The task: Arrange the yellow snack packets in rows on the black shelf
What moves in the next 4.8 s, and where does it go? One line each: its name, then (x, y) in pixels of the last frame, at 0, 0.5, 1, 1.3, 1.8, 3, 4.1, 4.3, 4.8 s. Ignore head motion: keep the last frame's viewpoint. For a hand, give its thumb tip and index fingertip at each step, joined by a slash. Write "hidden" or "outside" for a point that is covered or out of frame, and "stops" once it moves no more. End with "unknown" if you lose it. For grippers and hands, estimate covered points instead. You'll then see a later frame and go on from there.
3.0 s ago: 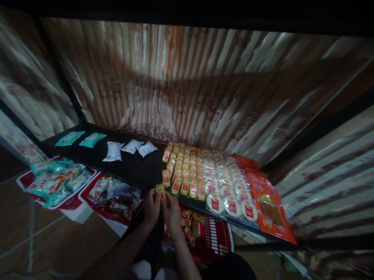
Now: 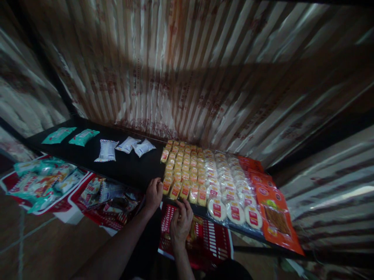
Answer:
left hand: (160, 183)/(161, 180) (157, 172)/(160, 170) (163, 160)/(164, 155) (164, 162)/(164, 156) (164, 162)/(163, 155) (165, 151)/(166, 148) (168, 144)/(169, 143) (165, 146)/(166, 145) (165, 175)/(166, 167)
right hand: (179, 209)/(177, 202) (179, 196)/(177, 187) (166, 164)/(167, 158) (167, 167)/(167, 161) (169, 172)/(167, 161) (171, 161)/(173, 155) (172, 160)/(174, 155) (173, 160)/(174, 155) (181, 172)/(182, 165)

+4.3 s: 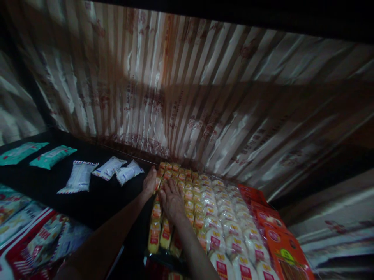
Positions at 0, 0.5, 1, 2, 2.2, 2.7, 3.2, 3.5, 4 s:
left hand: (153, 170)/(156, 168) (150, 217)/(152, 202) (150, 244)/(149, 222) (152, 236)/(150, 217) (152, 236)/(151, 217) (152, 237)/(152, 218) (151, 232)/(148, 213) (155, 215)/(153, 200) (158, 211)/(157, 197)
right hand: (162, 191)/(163, 183) (171, 212)/(173, 199) (165, 253)/(166, 235) (167, 240)/(167, 222) (167, 240)/(165, 222) (161, 239)/(164, 221) (165, 239)/(168, 222) stops

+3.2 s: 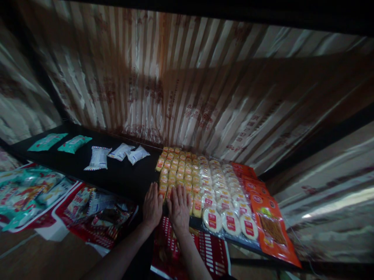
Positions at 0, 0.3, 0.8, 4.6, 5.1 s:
left hand: (159, 196)/(157, 184) (162, 185)/(160, 175) (164, 182)/(163, 173) (163, 250)/(168, 237) (163, 254)/(168, 234)
right hand: (170, 200)/(173, 188) (171, 199)/(174, 188) (170, 199)/(173, 188) (170, 239)/(170, 238) (176, 244)/(176, 242)

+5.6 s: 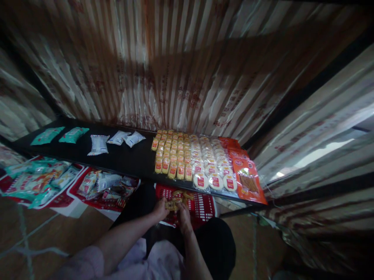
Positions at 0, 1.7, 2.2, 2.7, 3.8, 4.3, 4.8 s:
left hand: (168, 211)/(169, 205) (170, 201)/(170, 208) (170, 208)/(169, 211) (168, 204)/(168, 208) (167, 209)/(169, 209) unknown

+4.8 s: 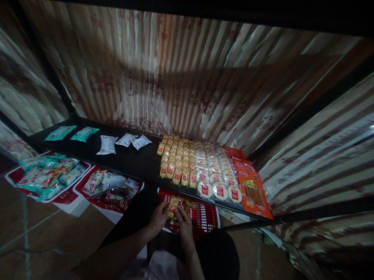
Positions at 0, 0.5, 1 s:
yellow snack packet with red label: (172, 208) (164, 192) (153, 174)
left hand: (169, 208)/(171, 207) (160, 197)/(162, 192) (147, 178)/(150, 174)
right hand: (176, 210)/(176, 206) (166, 197)/(166, 193) (154, 184)/(155, 176)

